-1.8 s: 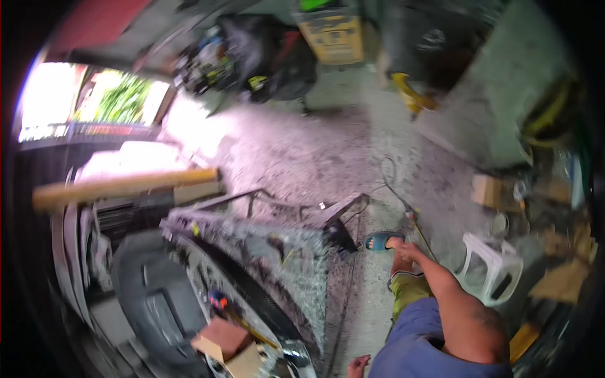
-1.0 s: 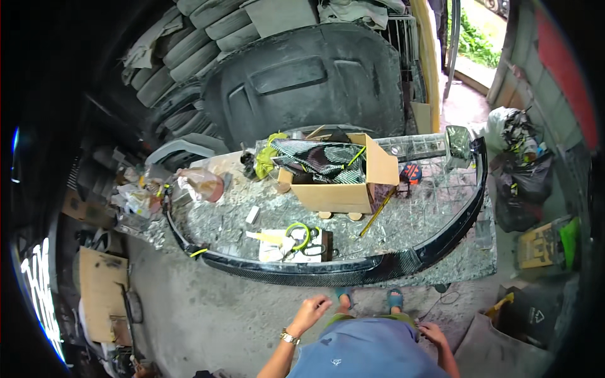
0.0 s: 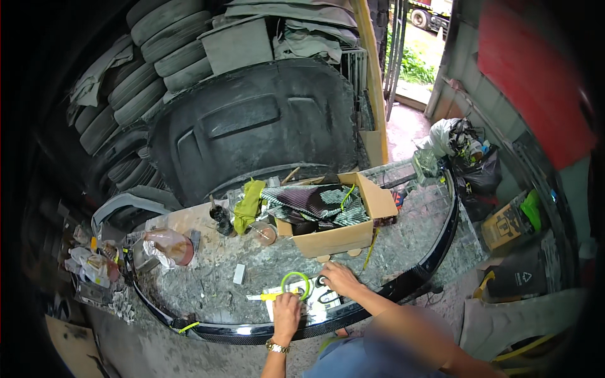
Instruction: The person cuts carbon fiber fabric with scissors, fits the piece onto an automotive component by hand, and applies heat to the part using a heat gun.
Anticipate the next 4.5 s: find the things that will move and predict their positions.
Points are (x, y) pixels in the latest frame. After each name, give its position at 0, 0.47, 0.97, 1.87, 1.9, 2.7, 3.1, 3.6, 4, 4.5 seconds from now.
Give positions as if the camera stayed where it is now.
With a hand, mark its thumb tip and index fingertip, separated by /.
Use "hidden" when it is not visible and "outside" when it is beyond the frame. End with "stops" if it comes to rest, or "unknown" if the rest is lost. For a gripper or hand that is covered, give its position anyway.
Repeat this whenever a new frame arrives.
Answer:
large black-handled scissors: (320, 289) (334, 275) (415, 297) (449, 281) (449, 279) (450, 285) (450, 289) (452, 300) (444, 304) (428, 308)
green masking tape roll: (295, 286) (263, 286) (308, 291) stops
yellow utility knife: (266, 297) (284, 290) stops
large yellow-edged carbon fiber sheet: (312, 202) (312, 202) (312, 202) (338, 192) (337, 191) (304, 203) (332, 198) (338, 202) stops
white-edged carbon fiber sheet: hidden hidden hidden hidden hidden hidden (294, 204) (287, 207) (290, 208) (304, 212)
left hand: (300, 303)/(299, 297) (271, 304)/(267, 297) (298, 304)/(303, 297) (318, 196)/(313, 185) (319, 191)/(314, 180) (257, 186)/(258, 189) (346, 218)/(348, 208) (253, 209)/(251, 202) (265, 208)/(263, 211) (276, 201)/(268, 204)
right hand: (325, 279)/(323, 274) (349, 251)/(348, 244) (442, 297)/(437, 293) (431, 314)/(427, 297) (432, 312)/(428, 294) (434, 302)/(432, 293) (429, 297)/(431, 293) (429, 305)/(432, 301) (424, 308)/(427, 304) (409, 311)/(411, 312)

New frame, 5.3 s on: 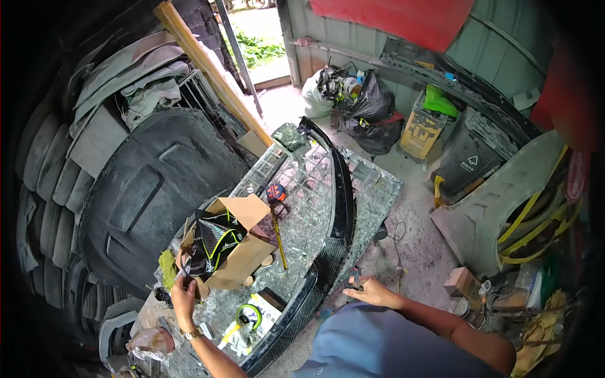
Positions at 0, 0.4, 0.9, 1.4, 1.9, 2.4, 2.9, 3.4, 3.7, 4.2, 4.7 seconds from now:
large black-handled scissors: (355, 283) (362, 280) (371, 268) (359, 262) (360, 266) (350, 272) (361, 271) (351, 268) (359, 268) (345, 274) (347, 272)
white-edged carbon fiber sheet: (194, 265) (185, 261) (190, 259) (188, 258) (188, 264) (166, 286) (190, 238) (196, 244) (197, 234) stops
left hand: (192, 279)/(186, 277) (171, 259)/(167, 252) (180, 260)/(177, 246) (186, 266)/(182, 260) (179, 266)/(173, 263) (161, 289)/(158, 288) (201, 236)/(197, 232) (223, 225)/(218, 223) (191, 275)/(189, 273) (199, 273)/(197, 269) (198, 257)/(194, 259)
right hand: (346, 290)/(360, 286) (352, 284)/(353, 285) (360, 278)/(364, 276) (348, 274)/(353, 272) (351, 274)/(354, 270) (341, 278)/(348, 278) (355, 282)/(358, 279) (343, 282)/(346, 279) (354, 283)/(358, 279) (343, 285)/(348, 280) (344, 282)/(347, 277)

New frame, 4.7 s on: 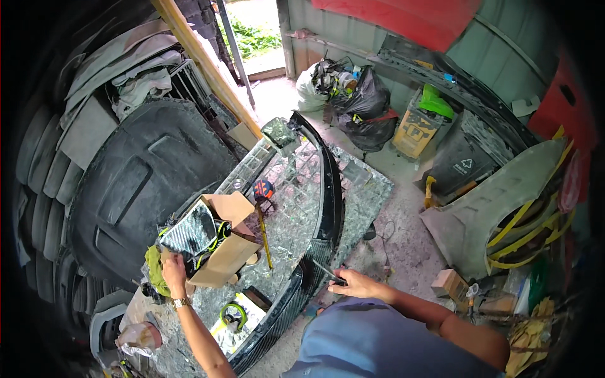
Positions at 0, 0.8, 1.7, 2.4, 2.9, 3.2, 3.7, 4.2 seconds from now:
large black-handled scissors: (334, 276) (344, 274) (339, 272) (329, 273) (280, 296) (240, 297) (263, 235) (285, 205)
large yellow-edged carbon fiber sheet: (216, 238) (191, 252) (163, 239) (100, 256) (164, 312) (190, 333) (246, 292) (273, 244)
left hand: (183, 255)/(179, 256) (173, 251)/(173, 250) (139, 241)/(140, 243) (80, 278)/(84, 259) (134, 292)/(122, 289) (197, 347)/(192, 340) (234, 287)/(232, 290) (244, 231)/(237, 229)
right hand: (331, 286)/(334, 281) (338, 286)/(342, 282) (334, 286)/(337, 282) (324, 290)/(329, 282) (272, 294)/(275, 307) (235, 312)/(231, 314) (262, 269)/(252, 259) (274, 236)/(269, 232)

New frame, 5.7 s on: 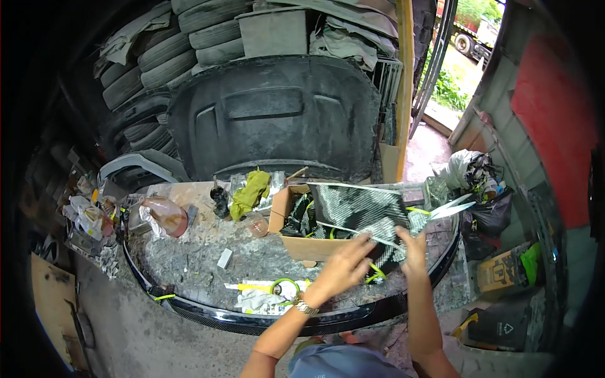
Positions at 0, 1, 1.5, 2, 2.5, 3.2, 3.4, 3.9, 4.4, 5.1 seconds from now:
large black-handled scissors: (435, 215) (489, 240) (491, 236) (470, 180) (452, 178) (482, 203) (485, 216) (493, 227) (491, 204) (304, 219)
large yellow-edged carbon fiber sheet: (389, 253) (422, 286) (424, 285) (413, 246) (401, 252) (416, 267) (419, 275) (422, 282) (421, 263) (326, 200)
white-edged carbon fiber sheet: (359, 213) (419, 242) (422, 240) (399, 201) (377, 211) (405, 224) (409, 231) (419, 238) (417, 221) (322, 210)
narrow carbon fiber scrap: hidden (313, 206) (303, 190) (275, 202) (294, 210) (316, 208) (316, 208) (316, 208) (316, 208) hidden
small yellow-edged carbon fiber piece: hidden hidden hidden hidden hidden hidden hidden (299, 224) (291, 192) (235, 250)
left hand: (364, 257)/(369, 237) (312, 212)/(300, 213) (299, 179)/(295, 180) (261, 186)/(266, 187) (287, 227)/(281, 219) (301, 205)/(300, 206) (301, 215)/(297, 213) (307, 210)/(298, 207) (282, 174)/(283, 171) (231, 261)/(230, 252)
right hand: (398, 227)/(404, 216) (451, 259)/(457, 244) (455, 256)/(459, 238) (430, 209)/(432, 190) (409, 214)/(410, 196) (437, 235)/(442, 213) (443, 242)/(448, 220) (452, 253)/(457, 229) (447, 229)/(451, 208) (303, 225)/(313, 218)

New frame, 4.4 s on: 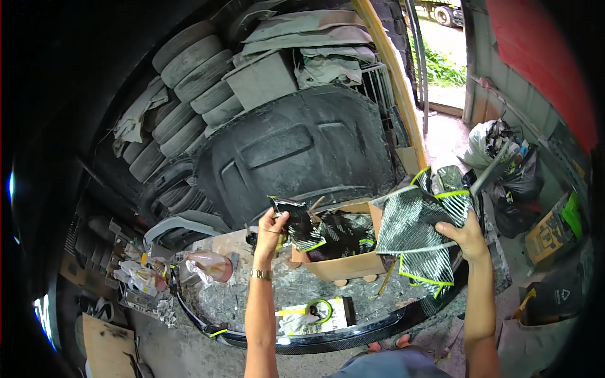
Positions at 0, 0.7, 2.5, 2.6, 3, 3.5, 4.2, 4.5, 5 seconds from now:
large black-handled scissors: (480, 181) (327, 244) (544, 344) (549, 339) (562, 313) (569, 276) (535, 206) (507, 151) (481, 164)
large yellow-edged carbon fiber sheet: (432, 260) (338, 223) hidden hidden hidden hidden (339, 222) stops
white-edged carbon fiber sheet: (414, 222) (341, 232) hidden hidden hidden hidden hidden hidden hidden
small yellow-edged carbon fiber piece: (299, 225) (263, 280) (530, 331) (533, 327) (548, 307) (559, 259) (518, 176) (485, 160) (445, 170)
left hand: (286, 211)/(288, 209) (260, 289)/(259, 283) (521, 318)/(520, 322) (523, 315)/(522, 319) (539, 307)/(536, 309) (556, 257)/(554, 258) (517, 177)/(515, 178) (485, 168)/(482, 167) (452, 180)/(451, 181)
right hand: (437, 223)/(439, 200) (326, 249)/(337, 241) (545, 329)/(545, 328) (549, 325)/(549, 325) (555, 308)/(553, 311) (565, 271)/(563, 268) (532, 207)/(531, 209) (518, 161)/(509, 159) (489, 161)/(486, 170)

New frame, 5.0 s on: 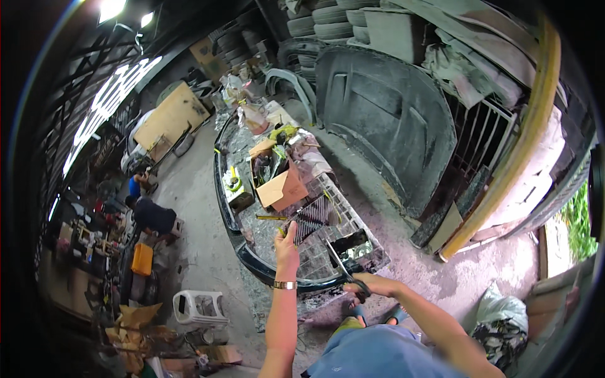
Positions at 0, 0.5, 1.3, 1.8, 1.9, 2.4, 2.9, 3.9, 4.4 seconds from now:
large black-handled scissors: (347, 275) (335, 251) (334, 243) (311, 215) (297, 201) (270, 181) (271, 174) (332, 229) (333, 225)
small yellow-edged carbon fiber piece: (311, 216) (313, 218) (319, 221) (302, 204) (290, 192) (267, 176) (254, 188) (329, 311) (333, 302)
left hand: (292, 222)/(293, 222) (299, 219)/(302, 218) (306, 220)/(309, 220) (292, 202)/(295, 202) (278, 189)/(281, 189) (258, 176)/(261, 176) (245, 180)/(252, 182) (312, 305)/(319, 305) (328, 292)/(328, 287)
right hand: (345, 285)/(352, 290) (324, 250)/(336, 256) (326, 239)/(336, 254) (303, 215)/(313, 227) (290, 202)/(301, 214) (264, 184)/(275, 192) (268, 181)/(276, 190) (344, 223)/(340, 221) (385, 243)/(383, 241)

